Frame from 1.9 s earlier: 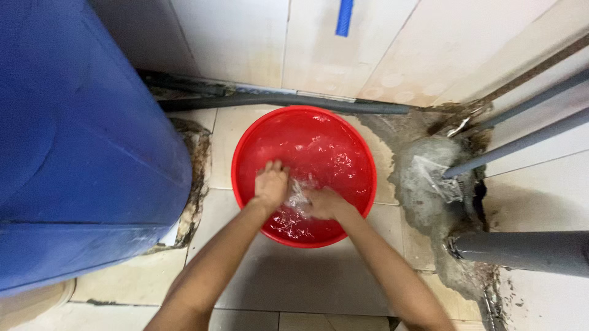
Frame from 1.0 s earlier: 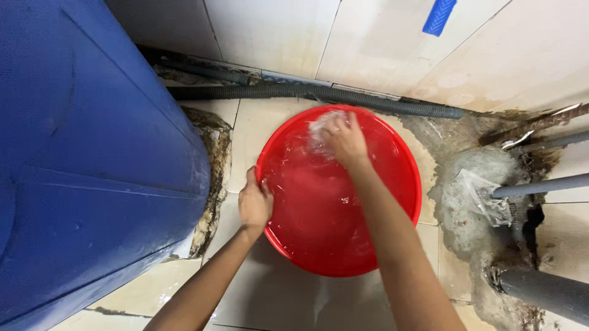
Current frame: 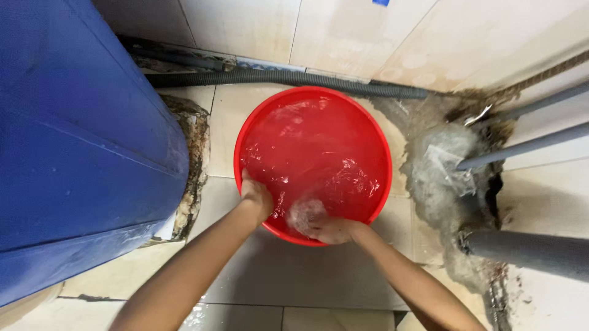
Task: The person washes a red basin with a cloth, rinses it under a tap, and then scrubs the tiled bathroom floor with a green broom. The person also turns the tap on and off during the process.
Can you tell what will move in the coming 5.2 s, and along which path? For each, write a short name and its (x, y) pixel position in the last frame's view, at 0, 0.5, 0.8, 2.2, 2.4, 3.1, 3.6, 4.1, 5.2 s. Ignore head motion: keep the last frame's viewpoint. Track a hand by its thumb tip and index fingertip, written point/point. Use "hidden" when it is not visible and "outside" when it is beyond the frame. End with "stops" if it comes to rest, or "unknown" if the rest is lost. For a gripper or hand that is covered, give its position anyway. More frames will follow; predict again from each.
red plastic basin: (313, 165) (307, 169) (313, 165) (306, 165) (310, 165) (310, 162) (294, 175) (300, 171) (295, 194)
white mesh cloth: (306, 216) (256, 149) (303, 125) (328, 151) (341, 175) (328, 207) (299, 219) (340, 201) (358, 216)
left hand: (259, 211)/(259, 197) (246, 161)/(228, 145) (242, 162)/(234, 140) (257, 181)/(249, 148) (250, 179)/(225, 156) (247, 183)/(231, 167) (234, 190)/(214, 170) (242, 188)/(226, 164) (240, 165)/(231, 152)
right hand: (306, 234)/(305, 227) (257, 175)/(258, 163) (303, 145)/(299, 140) (318, 166)/(323, 153) (330, 194)/(334, 170) (343, 215)/(344, 203) (315, 234)/(310, 212) (352, 211)/(372, 200) (365, 219)/(368, 199)

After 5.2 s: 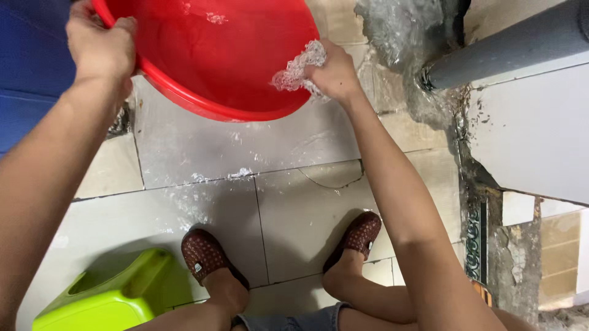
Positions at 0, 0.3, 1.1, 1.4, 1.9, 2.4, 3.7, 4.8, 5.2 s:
red plastic basin: (214, 51) (217, 21) (260, 21) (239, 28) (241, 56) (252, 72) (308, 20) (227, 27) outside
white mesh cloth: (300, 70) (295, 68) (324, 69) (309, 92) (257, 110) (202, 31) outside outside outside
left hand: (130, 19)/(111, 1) outside outside (147, 14)/outside (149, 51)/(126, 22) (166, 72)/(148, 49) outside outside outside
right hand: (308, 71)/(310, 47) (295, 77)/(297, 53) (325, 77)/(332, 64) (305, 94)/(306, 80) (242, 137)/(241, 128) (188, 51)/(195, 26) (292, 1)/outside outside outside

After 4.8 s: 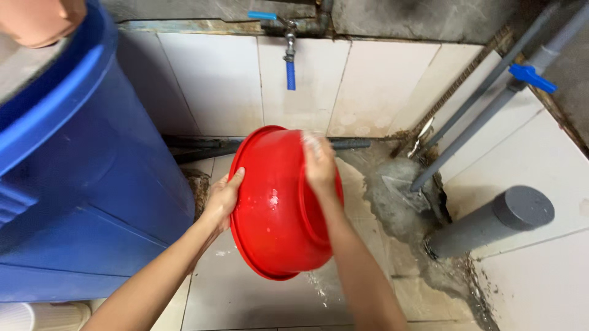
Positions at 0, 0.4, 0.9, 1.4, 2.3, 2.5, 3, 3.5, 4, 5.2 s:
red plastic basin: (283, 202) (283, 181) (300, 165) (312, 182) (291, 176) (286, 155) (337, 170) (319, 181) (302, 176) (314, 176)
white mesh cloth: (311, 143) (299, 98) (283, 50) (313, 112) (358, 169) (335, 157) (365, 149) (394, 150) (314, 216) (314, 175)
light blue tap lever: (263, 16) (263, 16) (254, 22) (256, 27) stops
left hand: (241, 170)/(249, 171) (231, 158)/(239, 163) (251, 154)/(263, 162) (283, 158)/(291, 165) (242, 171)/(254, 175) (247, 160)/(260, 159) (290, 164)/(295, 169) (267, 207)/(269, 199) (261, 207)/(256, 189) (269, 205)/(264, 184)
right hand: (307, 144)/(306, 136) (295, 97)/(298, 93) (288, 54)/(279, 17) (302, 113)/(309, 113) (354, 166)/(360, 164) (332, 165)/(338, 156) (376, 165)/(376, 145) (381, 146)/(388, 148) (316, 218)/(305, 204) (320, 162)/(312, 165)

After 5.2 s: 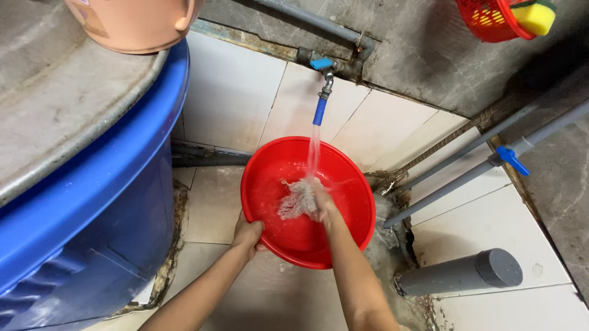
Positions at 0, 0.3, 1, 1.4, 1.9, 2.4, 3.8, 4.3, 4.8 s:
red plastic basin: (308, 202) (306, 200) (304, 184) (295, 185) (306, 201) (304, 209) (345, 184) (389, 144) (379, 138)
white mesh cloth: (300, 199) (303, 188) (301, 103) (301, 136) (294, 240) (328, 229) (409, 167) (475, 50) outside
light blue tap lever: (321, 63) (321, 63) (310, 58) (312, 54) stops
left hand: (261, 229)/(254, 204) (264, 221)/(257, 197) (264, 211)/(253, 185) (259, 215)/(246, 186) (262, 229)/(254, 201) (282, 216)/(297, 180) (336, 164)/(355, 134) (378, 129)/(403, 99) (361, 141)/(396, 105)
right hand: (308, 186)/(299, 188) (305, 180)/(304, 172) (309, 107)/(319, 61) (306, 140)/(310, 113) (298, 239)/(294, 236) (339, 216)/(336, 221) (443, 134)/(430, 139) outside (446, 154)/(446, 136)

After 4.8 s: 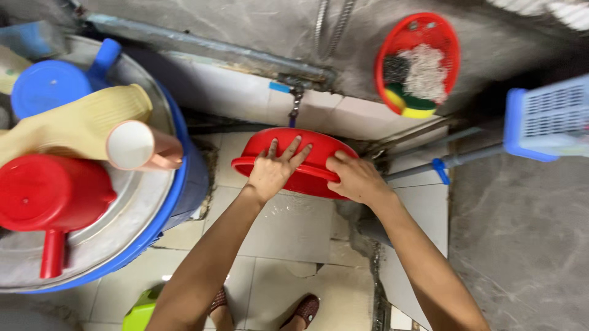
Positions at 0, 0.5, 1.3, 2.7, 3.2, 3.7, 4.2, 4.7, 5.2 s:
red plastic basin: (296, 162) (214, 126) (184, 97) stops
left hand: (283, 163)/(307, 142) (207, 148)/(205, 120) (209, 160)/(210, 132) unknown
right hand: (329, 184)/(334, 171) (233, 146)/(236, 140) (221, 124)/(220, 115) unknown

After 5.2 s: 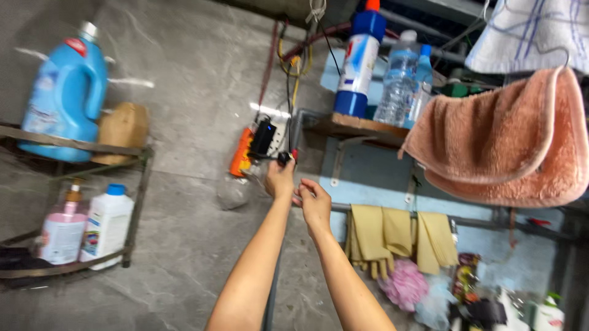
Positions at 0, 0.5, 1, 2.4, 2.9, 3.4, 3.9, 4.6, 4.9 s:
black electric plug: (283, 159) (289, 156) (266, 161) hidden hidden hidden hidden hidden hidden
left hand: (295, 163)/(281, 163) (300, 158)/(292, 161) (309, 243)/(294, 230) outside outside outside outside outside unknown
right hand: (303, 188)/(301, 182) (312, 186)/(310, 178) (317, 251)/(318, 240) outside outside outside outside outside outside

